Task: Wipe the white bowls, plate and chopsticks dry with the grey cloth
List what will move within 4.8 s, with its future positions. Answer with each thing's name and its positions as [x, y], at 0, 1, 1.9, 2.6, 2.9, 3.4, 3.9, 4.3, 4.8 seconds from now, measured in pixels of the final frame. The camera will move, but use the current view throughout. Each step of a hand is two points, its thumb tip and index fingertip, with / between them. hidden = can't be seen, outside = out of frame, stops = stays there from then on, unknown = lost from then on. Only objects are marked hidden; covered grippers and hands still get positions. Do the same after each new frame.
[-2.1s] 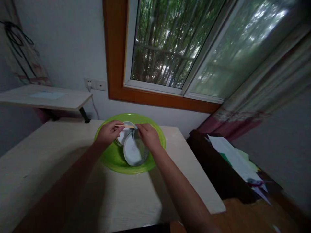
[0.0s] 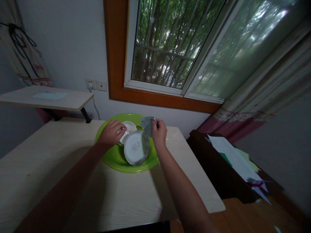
grey cloth: [148, 126] [146, 127] [152, 148] [157, 147] [159, 146] [169, 134] [156, 134] [159, 126] [129, 130]
pair of wooden chopsticks: hidden [145, 150] [145, 150] [147, 140] [148, 136] [146, 123] [138, 124] [136, 127] [125, 127]
white floral plate: [137, 148] [128, 147] [128, 147] [128, 147] [128, 147] [128, 147] [130, 148] stops
left hand: [126, 129]/[125, 130] [125, 131]/[128, 130] [127, 133]/[131, 132] [127, 133]/[131, 131] [127, 133]/[131, 131] [128, 130]/[130, 124] [123, 126]/[125, 128] stops
right hand: [154, 121]/[153, 120] [152, 122]/[150, 121] [149, 135]/[146, 137] unknown

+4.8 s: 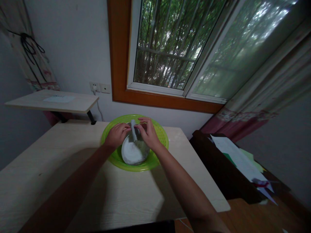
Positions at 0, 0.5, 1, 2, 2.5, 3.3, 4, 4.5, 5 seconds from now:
grey cloth: [134, 131] [133, 136] [134, 135] [133, 136] [137, 133] [134, 135] [132, 137] [134, 137] [134, 139]
left hand: [130, 129]/[130, 130] [127, 128]/[127, 129] [132, 130]/[132, 130] [130, 129]/[130, 132] [119, 122]/[120, 125] [121, 124]/[122, 127] [126, 127]/[127, 131] [116, 121]/[117, 124] [114, 121]/[116, 123]
right hand: [139, 127]/[138, 123] [134, 133]/[132, 130] [136, 132]/[134, 130] [135, 133]/[134, 130] [139, 129]/[138, 127] [135, 132]/[135, 130] [134, 134]/[132, 132] stops

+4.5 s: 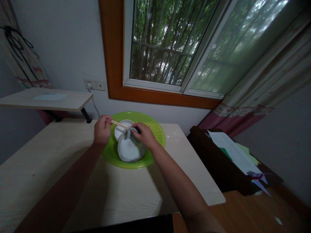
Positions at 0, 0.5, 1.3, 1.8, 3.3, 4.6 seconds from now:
pair of wooden chopsticks: [122, 126] [121, 126] [123, 128] [124, 128] [116, 124] [119, 124]
left hand: [110, 118]/[112, 121] [109, 119]/[111, 120] [113, 120]/[114, 121] [118, 121]/[119, 123] [102, 116]/[100, 116] [105, 118]/[101, 112]

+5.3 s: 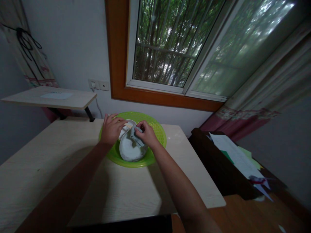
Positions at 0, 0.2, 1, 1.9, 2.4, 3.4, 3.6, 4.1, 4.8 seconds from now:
grey cloth: [136, 136] [138, 133] [145, 126] [141, 122] [152, 119] [140, 125] [143, 126] [131, 139] [130, 140]
pair of wooden chopsticks: [127, 125] [126, 128] [131, 118] [136, 125] [144, 125] [148, 119] [150, 118] [129, 125] [120, 127]
left hand: [124, 125]/[128, 123] [123, 123]/[126, 122] [121, 121]/[123, 118] [131, 131]/[134, 125] [132, 130]/[133, 128] [132, 132]/[133, 131] [131, 130]/[133, 128] [125, 124]/[125, 119] [110, 115]/[110, 119]
right hand: [136, 130]/[137, 127] [138, 127]/[140, 126] [151, 120]/[153, 120] [148, 120]/[154, 121] [162, 117]/[165, 121] [146, 121]/[151, 122] [147, 122]/[151, 123] [132, 136]/[133, 135] [130, 138]/[131, 136]

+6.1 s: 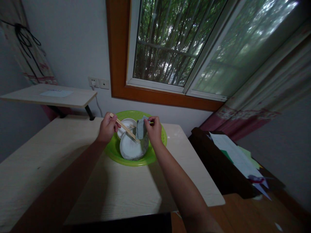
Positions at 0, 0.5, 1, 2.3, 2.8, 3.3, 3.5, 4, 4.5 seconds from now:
grey cloth: [141, 128] [132, 137] [133, 137] [133, 140] [135, 141] [136, 134] [139, 132] [132, 132] [132, 132]
pair of wooden chopsticks: [124, 127] [127, 126] [120, 124] [124, 127] [119, 126] [113, 124] [119, 127] [126, 126] [127, 126]
left hand: [117, 115]/[116, 119] [126, 122]/[124, 125] [109, 113]/[109, 118] [121, 118]/[118, 122] [109, 113]/[109, 118] [99, 112]/[102, 117] [109, 112]/[107, 118] [128, 121]/[123, 124] [128, 124]/[126, 125]
right hand: [146, 120]/[149, 120] [131, 131]/[135, 128] [133, 134]/[134, 131] [132, 138]/[134, 132] [132, 140]/[134, 134] [137, 134]/[139, 131] [141, 126]/[144, 123] [134, 128]/[134, 128] [131, 132]/[132, 127]

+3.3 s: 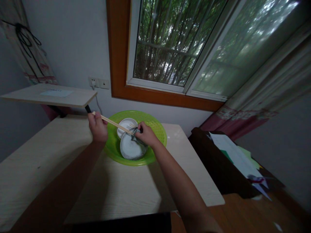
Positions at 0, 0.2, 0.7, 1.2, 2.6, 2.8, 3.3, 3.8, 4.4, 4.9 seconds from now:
pair of wooden chopsticks: [114, 124] [119, 127] [127, 126] [127, 125] [124, 125] [126, 126] [125, 125] [129, 128] [125, 126] [131, 133]
left hand: [100, 112]/[103, 116] [109, 112]/[108, 118] [128, 121]/[123, 124] [129, 123]/[127, 125] [116, 116]/[112, 114] [121, 118]/[116, 116] [119, 118]/[114, 114] [128, 123]/[125, 122] [115, 115]/[112, 114] [125, 121]/[122, 120]
right hand: [137, 134]/[139, 130] [141, 126]/[144, 123] [134, 128]/[134, 128] [131, 131]/[132, 127] stops

